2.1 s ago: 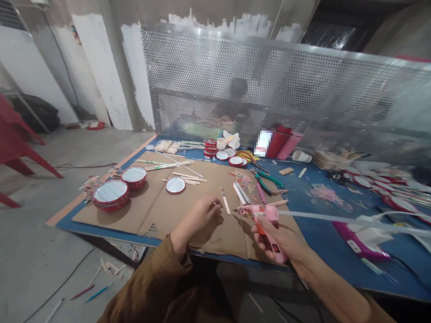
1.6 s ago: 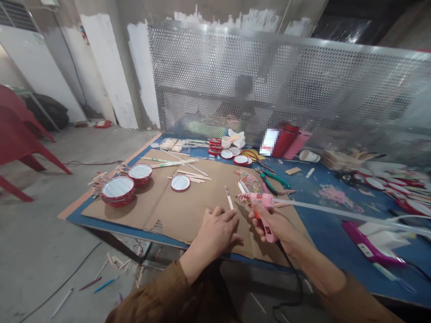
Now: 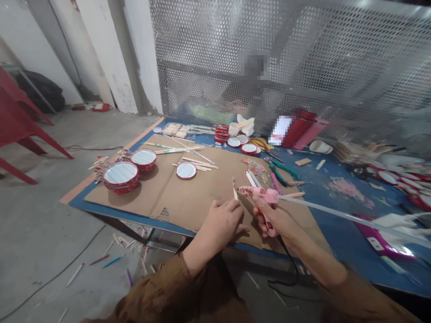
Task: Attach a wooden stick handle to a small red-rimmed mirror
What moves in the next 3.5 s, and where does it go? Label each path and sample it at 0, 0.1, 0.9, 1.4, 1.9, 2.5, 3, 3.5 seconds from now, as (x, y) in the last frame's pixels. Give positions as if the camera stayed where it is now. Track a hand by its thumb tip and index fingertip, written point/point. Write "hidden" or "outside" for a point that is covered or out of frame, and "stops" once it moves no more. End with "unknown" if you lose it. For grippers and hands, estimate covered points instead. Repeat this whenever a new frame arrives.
pink hot glue gun: (265, 196) (266, 197) (266, 198) (266, 197) (266, 198) (267, 200) (268, 201) (268, 205)
left hand: (248, 232)/(241, 217) (248, 232)/(241, 217) (248, 234)/(241, 216) (248, 234)/(241, 216) (243, 228)/(237, 219) (242, 226)/(237, 219) stops
right hand: (248, 195)/(254, 214) (249, 195)/(254, 214) (249, 196)/(256, 216) (249, 196)/(257, 216) (249, 196)/(258, 217) (250, 198)/(259, 220) (250, 201)/(260, 223) (248, 204)/(263, 227)

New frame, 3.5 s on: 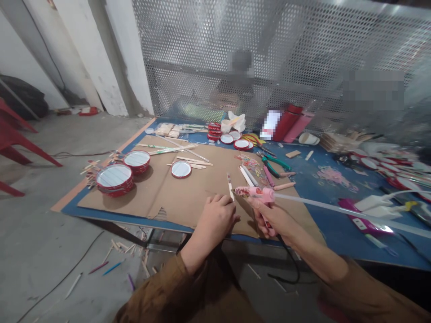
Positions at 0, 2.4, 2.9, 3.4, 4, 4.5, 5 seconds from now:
pink hot glue gun: (261, 196) (264, 207) hidden hidden (260, 193) (257, 189) hidden
right hand: (243, 197)/(258, 218) (245, 208)/(254, 230) unknown

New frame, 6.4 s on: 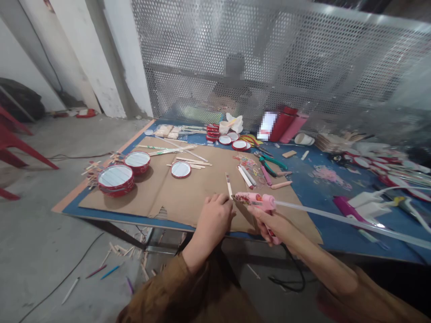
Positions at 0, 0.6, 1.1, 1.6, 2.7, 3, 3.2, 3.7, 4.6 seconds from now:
pink hot glue gun: (263, 204) (264, 205) (289, 197) hidden (311, 193) (306, 186) (318, 192) (323, 202) (323, 202)
left hand: (234, 212)/(231, 209) (233, 211)/(231, 209) (231, 211)/(231, 209) (225, 203)/(227, 205) (219, 199)/(223, 200) (216, 198)/(220, 200) (217, 190)/(219, 191) (217, 187)/(218, 189) (219, 188)/(219, 193)
right hand: (244, 206)/(259, 227) (244, 207)/(261, 230) (268, 200)/(274, 217) unknown

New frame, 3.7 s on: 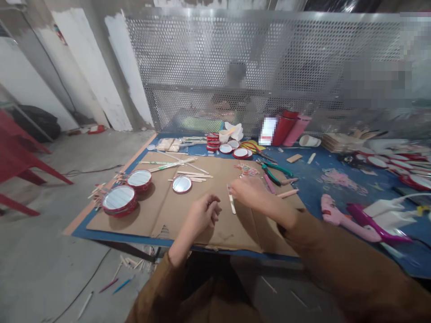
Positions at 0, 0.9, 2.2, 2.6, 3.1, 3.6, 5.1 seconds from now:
small red-rimmed mirror: (182, 185) (182, 185) (224, 207) (227, 213) (223, 212) (224, 208) (236, 205)
wooden stick handle: (232, 202) (232, 202) (232, 202) (232, 202) (232, 202) (232, 202) (230, 188)
left hand: (218, 202)/(220, 203) (220, 203)/(221, 207) (226, 217)/(223, 192) (225, 223)/(227, 200) (219, 209)/(219, 195) (218, 205)/(218, 194) (224, 216)/(235, 201)
right hand: (232, 188)/(234, 193) (201, 179)/(200, 179) (227, 218)/(228, 185) (229, 219)/(231, 190) (218, 226)/(230, 195) (217, 219)/(230, 195) (234, 213)/(238, 199)

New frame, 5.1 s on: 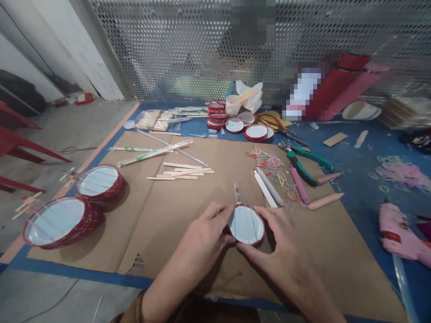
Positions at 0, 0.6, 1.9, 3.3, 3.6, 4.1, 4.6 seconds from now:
small red-rimmed mirror: (246, 225) (245, 224) (242, 223) (238, 216) (238, 216) (238, 217) (233, 218)
left hand: (227, 234)/(244, 212) (226, 234)/(240, 214) (231, 233)/(236, 213) (212, 227)/(216, 201) (213, 223)/(215, 201) stops
right hand: (241, 233)/(249, 210) (239, 232)/(248, 209) (241, 235)/(245, 212) (229, 219)/(240, 207) (228, 218)/(240, 205) (229, 225)/(242, 198) (225, 226)/(240, 195)

